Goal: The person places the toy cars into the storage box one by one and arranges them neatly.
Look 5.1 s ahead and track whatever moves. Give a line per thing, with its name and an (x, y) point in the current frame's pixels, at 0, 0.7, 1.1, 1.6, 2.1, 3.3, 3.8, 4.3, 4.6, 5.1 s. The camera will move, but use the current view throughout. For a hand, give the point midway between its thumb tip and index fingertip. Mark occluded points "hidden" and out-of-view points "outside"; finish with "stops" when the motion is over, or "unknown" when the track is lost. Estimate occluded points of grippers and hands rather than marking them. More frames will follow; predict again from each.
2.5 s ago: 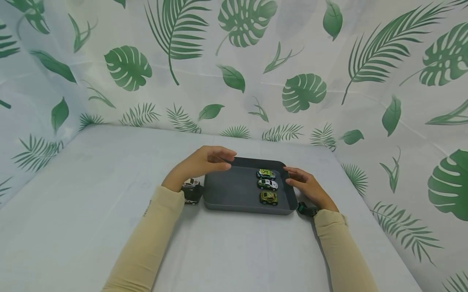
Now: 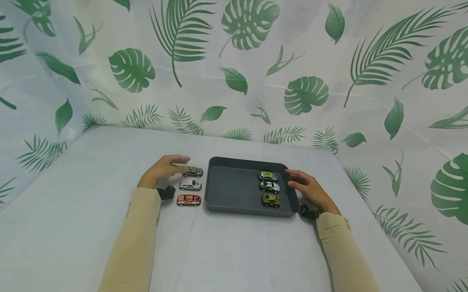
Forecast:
green camouflage toy car: (193, 172) (193, 171) (192, 171) (189, 171) (189, 167) (195, 156) (201, 156) (206, 156) (211, 158) (216, 161)
left hand: (197, 164) (200, 170) (198, 171) (197, 169) (197, 166) (202, 157) (207, 156) (212, 156) (218, 158) (224, 161)

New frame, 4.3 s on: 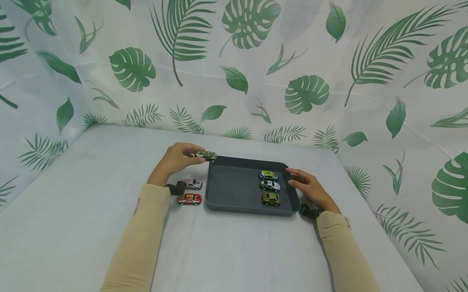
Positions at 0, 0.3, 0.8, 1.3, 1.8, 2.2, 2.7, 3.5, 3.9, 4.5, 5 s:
green camouflage toy car: (206, 155) (212, 157) (217, 160) (227, 161) (233, 161) (237, 159) (242, 160) (247, 163) (247, 164) (245, 169) (244, 172)
left hand: (212, 155) (218, 157) (224, 160) (233, 160) (239, 160) (243, 159) (249, 159) (253, 162) (254, 164) (253, 168) (251, 170)

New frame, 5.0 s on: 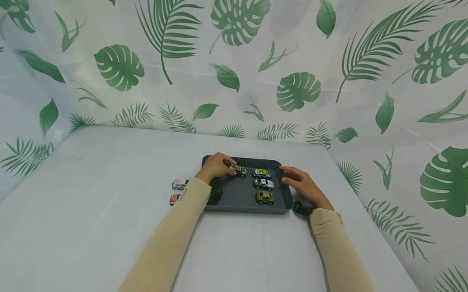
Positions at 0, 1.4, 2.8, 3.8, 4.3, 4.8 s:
left hand: (244, 168) (242, 168) (241, 162) (238, 167) (234, 168) (226, 168)

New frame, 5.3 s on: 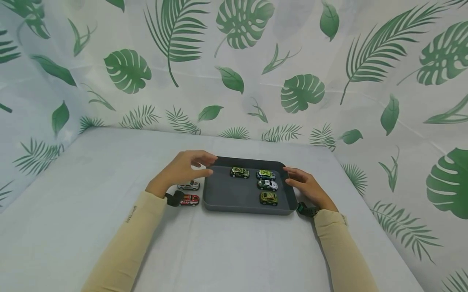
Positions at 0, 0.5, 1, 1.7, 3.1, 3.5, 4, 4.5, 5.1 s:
white and pink toy car: (189, 186) (189, 186) (189, 186) (189, 186) (188, 185) (188, 184) (187, 178) (186, 172) (188, 168)
left hand: (223, 166) (211, 165) (205, 167) (200, 173) (197, 186) (197, 185) (196, 179) (196, 172) (198, 168)

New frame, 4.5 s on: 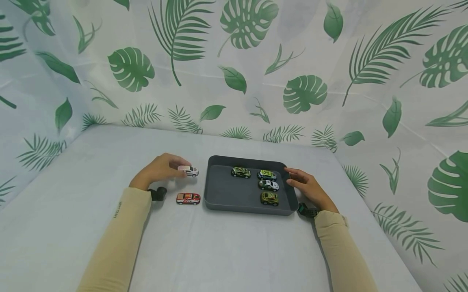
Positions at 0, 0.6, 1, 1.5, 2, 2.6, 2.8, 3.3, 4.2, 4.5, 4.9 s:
white and pink toy car: (188, 170) (190, 167) (195, 167) (199, 167) (206, 168) (211, 170) (213, 172) (218, 174) (227, 171) (231, 170) (233, 170)
left hand: (197, 171) (200, 167) (205, 167) (209, 168) (215, 169) (221, 171) (223, 172) (227, 174) (236, 171) (239, 170) (241, 170)

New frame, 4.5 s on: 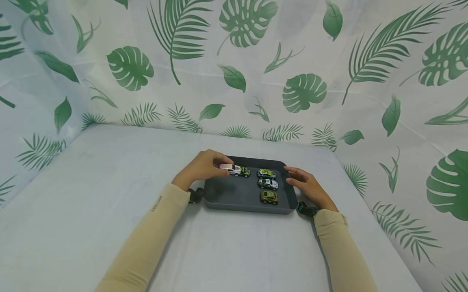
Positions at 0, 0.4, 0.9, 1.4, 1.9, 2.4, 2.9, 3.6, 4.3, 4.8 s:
white and pink toy car: (230, 169) (233, 169) (237, 168) (240, 169) (240, 171) (241, 174) (242, 177) (242, 180) stops
left hand: (239, 169) (241, 169) (245, 168) (248, 169) (249, 171) (249, 174) (250, 177) (249, 180) (250, 175) (250, 170)

